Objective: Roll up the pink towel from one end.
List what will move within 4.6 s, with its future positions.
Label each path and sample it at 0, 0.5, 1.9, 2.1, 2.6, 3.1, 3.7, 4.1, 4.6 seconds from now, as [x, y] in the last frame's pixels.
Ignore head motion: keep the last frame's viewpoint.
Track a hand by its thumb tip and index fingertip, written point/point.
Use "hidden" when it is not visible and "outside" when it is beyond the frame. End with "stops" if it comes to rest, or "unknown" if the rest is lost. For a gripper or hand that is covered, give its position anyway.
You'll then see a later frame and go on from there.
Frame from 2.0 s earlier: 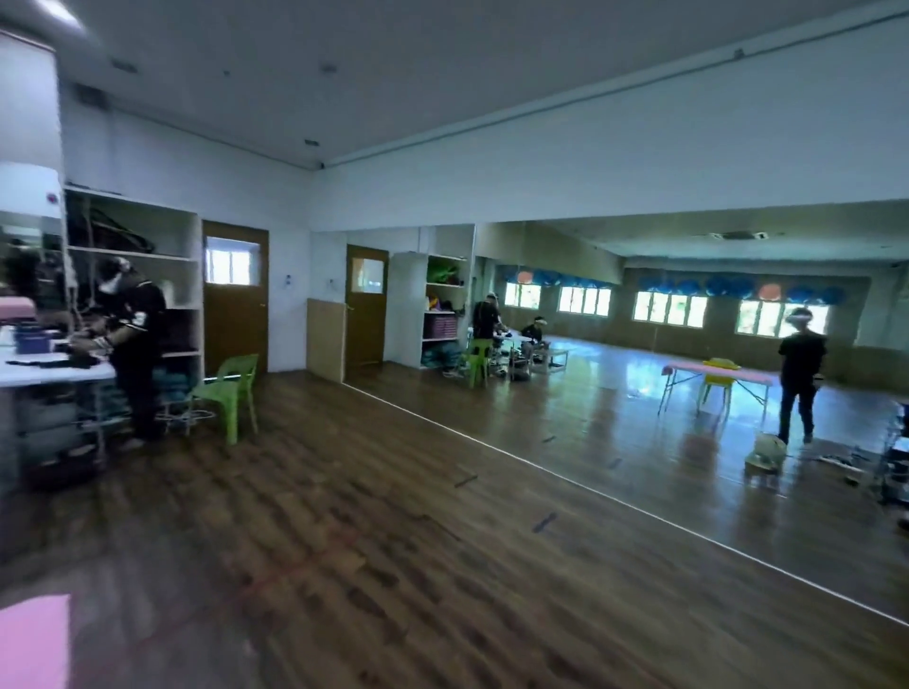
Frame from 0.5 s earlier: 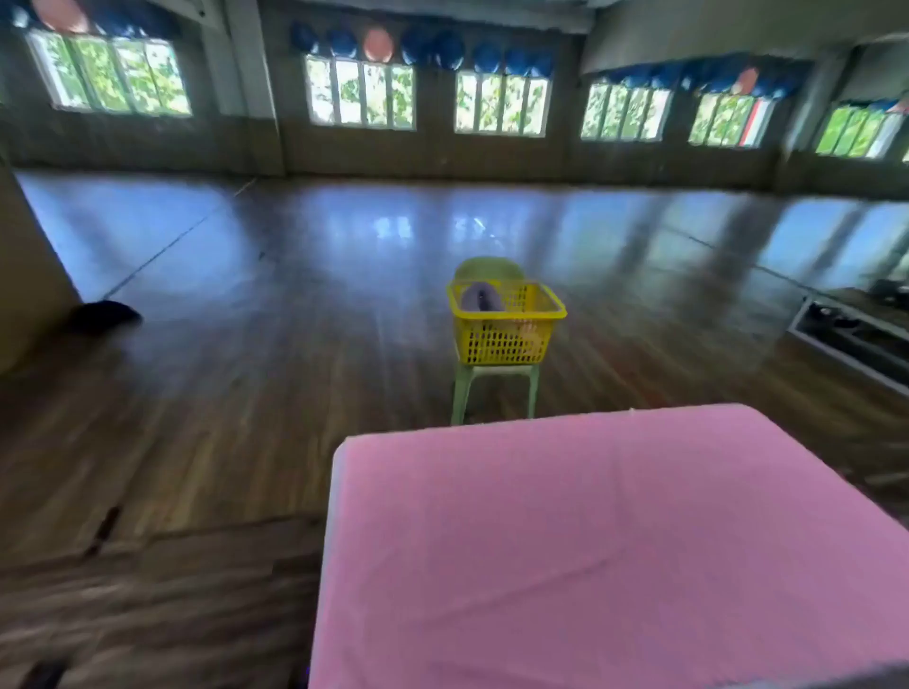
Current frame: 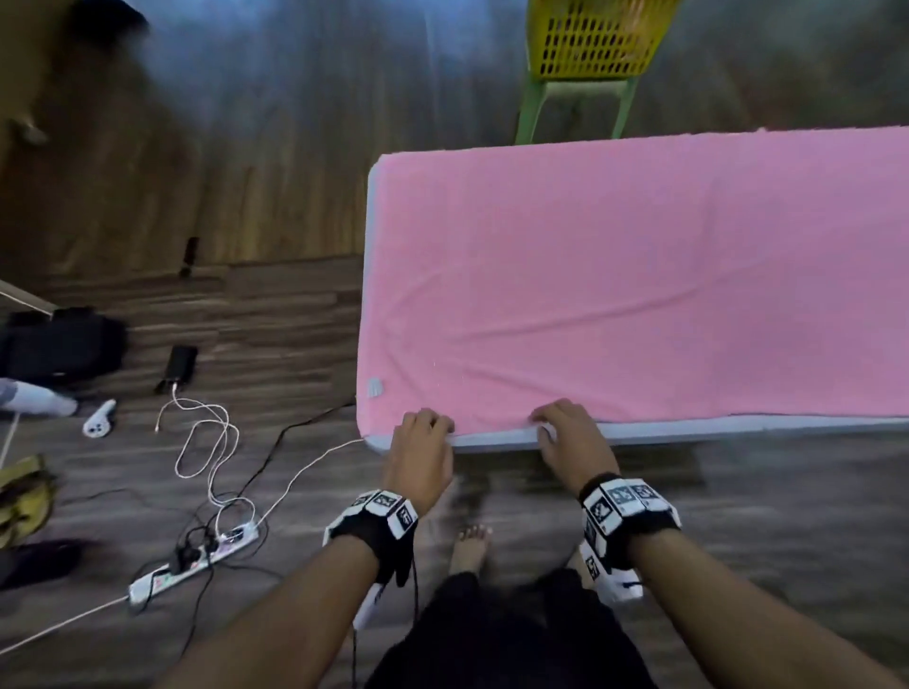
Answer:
pink towel: [653, 284] [634, 290] [666, 306] [681, 308] [728, 299] [735, 294] [736, 297] [610, 309] [610, 309]
left hand: [442, 457]/[448, 441] [424, 450]/[443, 430] [590, 469]/[594, 473] [716, 441]/[716, 446] [784, 445]/[778, 444] [840, 429]/[841, 412] [884, 443]/[875, 437] unknown
right hand: [545, 435]/[534, 425] [529, 435]/[517, 420] [698, 472]/[684, 460] [828, 452]/[813, 440] outside/[904, 432] outside outside unknown

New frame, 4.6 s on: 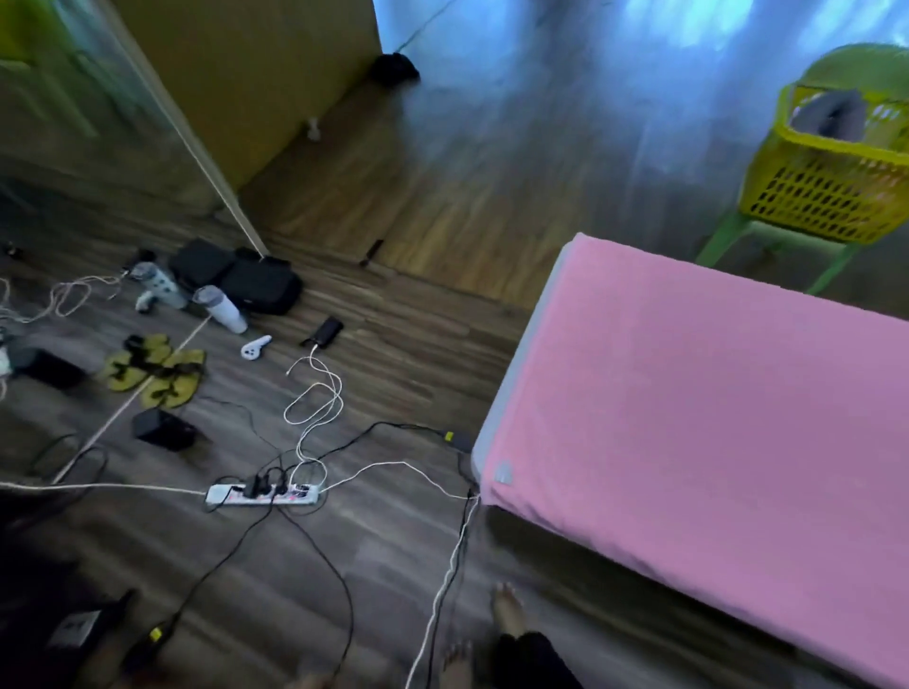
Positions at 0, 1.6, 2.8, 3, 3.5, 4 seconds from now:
pink towel: [731, 440] [731, 440] [731, 440] [731, 440] [746, 336] [753, 358]

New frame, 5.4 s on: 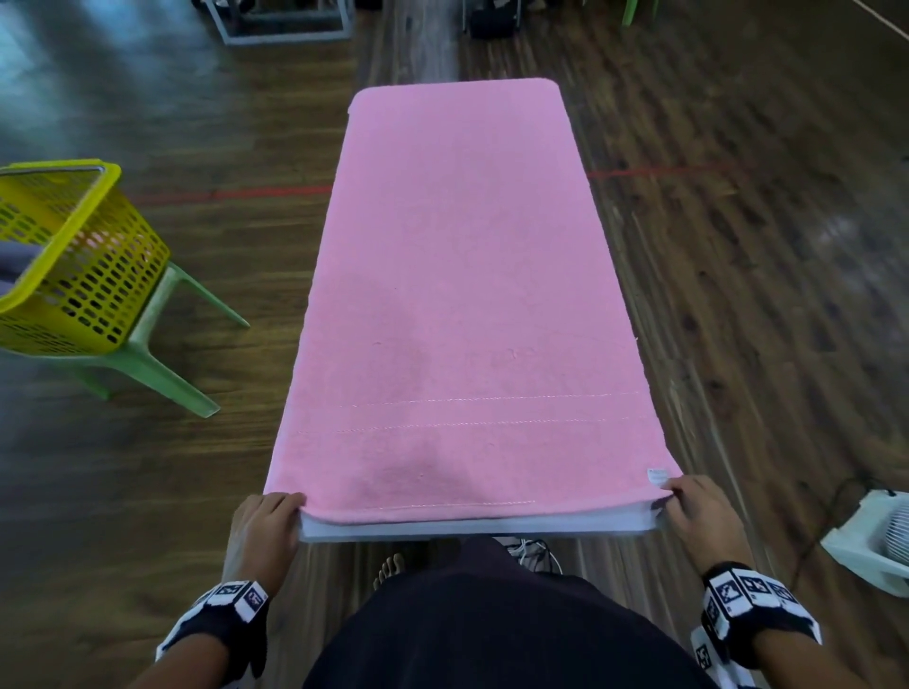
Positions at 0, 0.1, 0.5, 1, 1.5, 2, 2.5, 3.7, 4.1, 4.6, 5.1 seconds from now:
pink towel: [463, 284] [464, 285] [465, 284] [460, 285] [460, 284] [460, 283] [461, 279] [458, 278] [460, 277] [461, 277] [463, 260]
left hand: [292, 523]/[299, 511] [291, 536]/[300, 514] [282, 512]/[283, 514] [306, 533]/[309, 514] [286, 513]/[291, 516] [290, 517]/[299, 504] [286, 507]/[291, 495] [292, 505]/[297, 483] [303, 487]/[306, 485] [304, 506]/[314, 483] [306, 461]/[308, 449]
right hand: [678, 509]/[670, 494] [678, 510]/[670, 495] [670, 496]/[660, 496] [653, 528]/[645, 505] [662, 514]/[654, 503] [656, 520]/[646, 504] [660, 504]/[651, 485] [645, 481]/[642, 470] [635, 481]/[630, 470] [639, 491]/[630, 464] [634, 450]/[630, 434]

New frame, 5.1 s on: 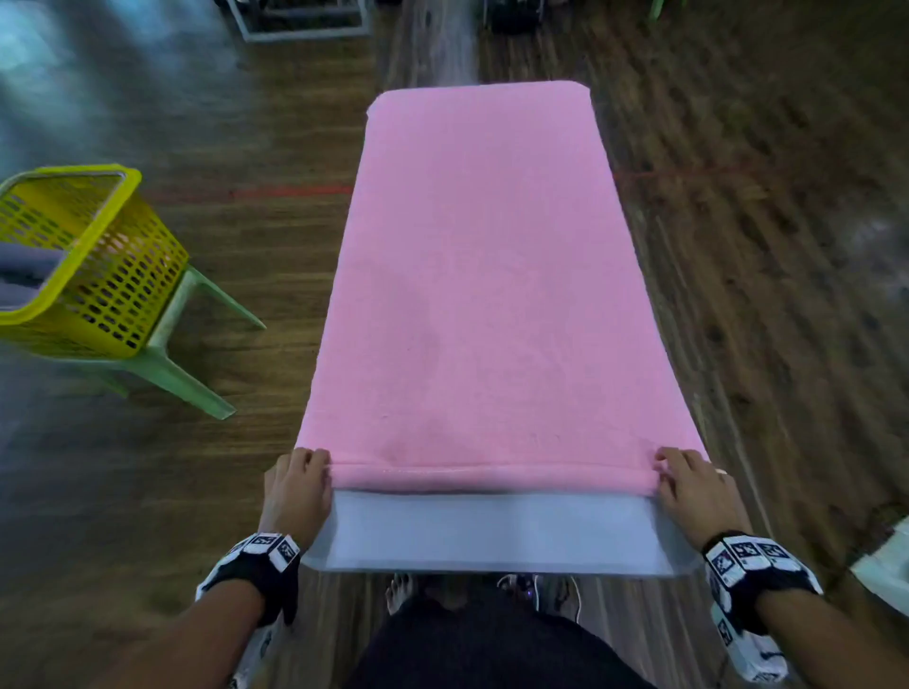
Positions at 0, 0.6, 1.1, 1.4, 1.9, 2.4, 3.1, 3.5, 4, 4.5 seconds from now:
left hand: [322, 490]/[324, 477] [316, 504]/[332, 468] [319, 527]/[321, 518] [319, 496]/[320, 480] [326, 513]/[330, 506] [324, 524]/[335, 485] [327, 525]/[340, 496] [343, 506]/[344, 469] [353, 497]/[351, 459] [345, 498]/[353, 470]
right hand: [665, 487]/[661, 470] [663, 503]/[653, 475] [661, 515]/[658, 498] [670, 492]/[659, 475] [666, 525]/[657, 503] [649, 525]/[649, 486] [643, 505]/[643, 483] [625, 497]/[627, 463] [625, 506]/[627, 470] [622, 502]/[615, 465]

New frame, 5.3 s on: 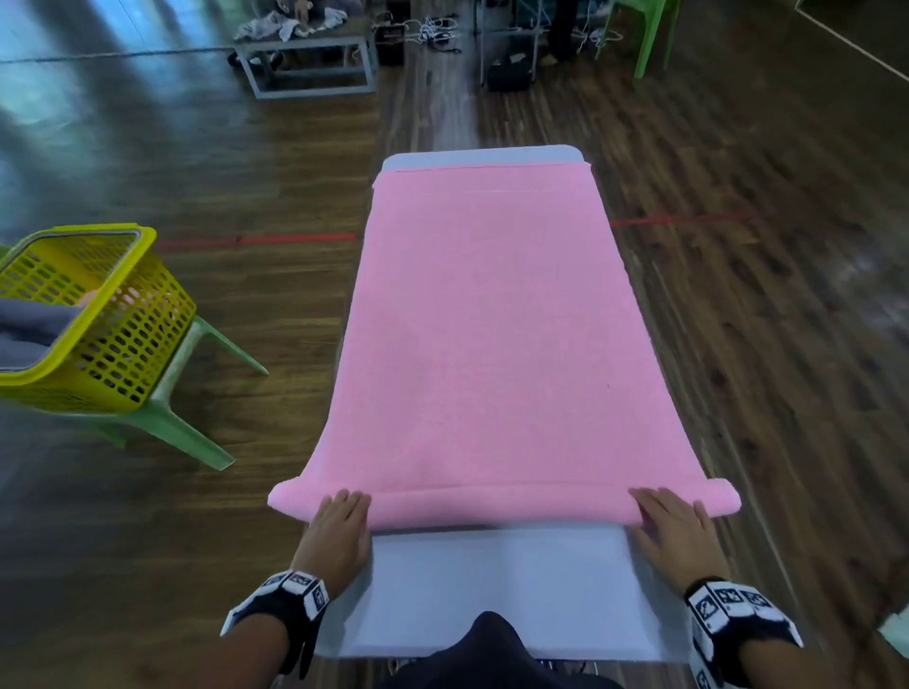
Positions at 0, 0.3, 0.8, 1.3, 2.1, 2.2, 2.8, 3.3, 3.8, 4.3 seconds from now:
pink towel: [493, 348] [493, 356] [494, 359] [495, 365] [495, 374] [495, 374] [496, 400] [496, 413] [496, 411] [497, 421]
left hand: [358, 539]/[360, 514] [351, 531]/[355, 507] [348, 530]/[355, 494] [361, 533]/[357, 509] [352, 518]/[354, 500] [356, 538]/[359, 506] [343, 580]/[355, 546] [342, 556]/[349, 539] [333, 534]/[339, 505] [357, 552]/[365, 522]
right hand: [638, 535]/[633, 501] [643, 509]/[632, 487] [641, 502]/[630, 470] [626, 515]/[619, 484] [631, 500]/[618, 473] [619, 522]/[614, 489] [626, 545]/[620, 517] [618, 533]/[610, 508] [609, 513]/[597, 493] [619, 534]/[615, 509]

